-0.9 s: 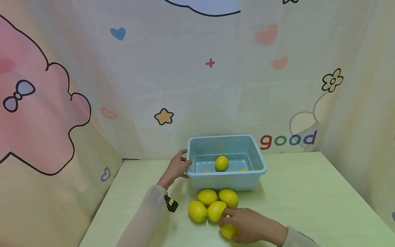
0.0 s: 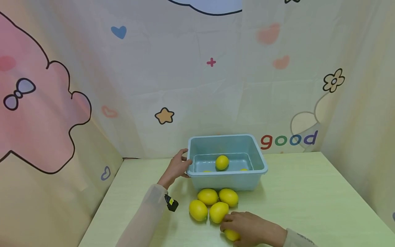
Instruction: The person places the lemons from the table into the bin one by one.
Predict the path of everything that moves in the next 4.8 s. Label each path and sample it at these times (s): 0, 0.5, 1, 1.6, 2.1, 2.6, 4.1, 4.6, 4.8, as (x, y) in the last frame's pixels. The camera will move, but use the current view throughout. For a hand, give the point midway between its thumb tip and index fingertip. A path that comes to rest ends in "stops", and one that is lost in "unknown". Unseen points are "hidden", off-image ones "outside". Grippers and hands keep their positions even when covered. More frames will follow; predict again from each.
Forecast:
yellow lemon: (233, 233) (235, 228) (237, 215) (241, 188) (242, 165) (238, 146) (233, 133) (236, 140) (237, 144)
right hand: (227, 230) (230, 225) (231, 212) (233, 187) (234, 166) (231, 146) (227, 137) (228, 142) (228, 146)

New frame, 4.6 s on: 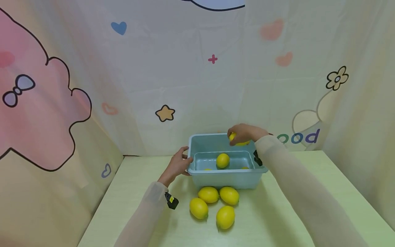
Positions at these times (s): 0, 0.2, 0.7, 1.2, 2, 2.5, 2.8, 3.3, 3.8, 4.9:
yellow lemon: (238, 139) (239, 142) (240, 147) (231, 169) stops
right hand: (229, 140) (229, 144) (231, 148) (231, 147) (237, 143) (248, 139) (255, 139) (258, 145) (258, 147) (258, 148)

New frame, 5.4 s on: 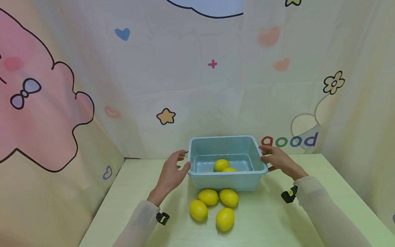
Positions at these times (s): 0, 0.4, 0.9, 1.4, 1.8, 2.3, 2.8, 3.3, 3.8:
yellow lemon: (199, 211) (199, 211) (199, 211) (199, 211) (199, 211) (199, 212) (200, 220) (200, 219) (199, 208)
left hand: (191, 155) (195, 164) (200, 181) (203, 198) (205, 201) (206, 206) (208, 215) (207, 215) (207, 204)

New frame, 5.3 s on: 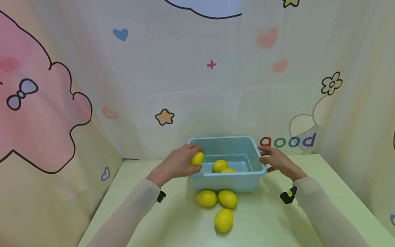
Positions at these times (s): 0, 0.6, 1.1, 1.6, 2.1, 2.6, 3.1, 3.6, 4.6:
yellow lemon: (196, 158) (201, 147) (206, 140) (208, 139) (206, 145) (208, 147) (206, 165) stops
left hand: (204, 158) (207, 147) (211, 142) (213, 142) (211, 146) (214, 147) (214, 148) (215, 148) (220, 158)

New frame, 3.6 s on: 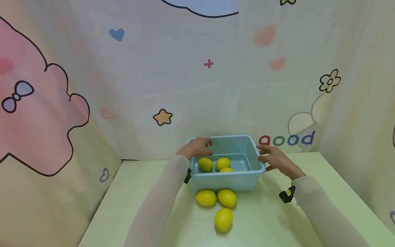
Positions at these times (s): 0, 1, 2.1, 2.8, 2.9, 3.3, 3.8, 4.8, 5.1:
left hand: (214, 148) (219, 157) (232, 184) (235, 207) (235, 210) (234, 215) (231, 222) (227, 222) (225, 213)

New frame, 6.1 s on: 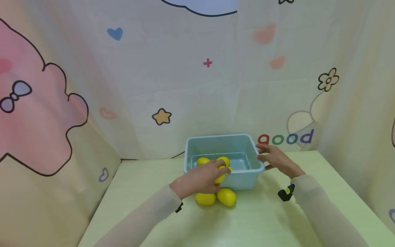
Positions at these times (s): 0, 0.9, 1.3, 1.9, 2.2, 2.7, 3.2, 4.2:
yellow lemon: (219, 175) (216, 146) (212, 142) (207, 142) (206, 147) (212, 168) stops
left hand: (225, 176) (222, 148) (218, 143) (213, 143) (212, 146) stops

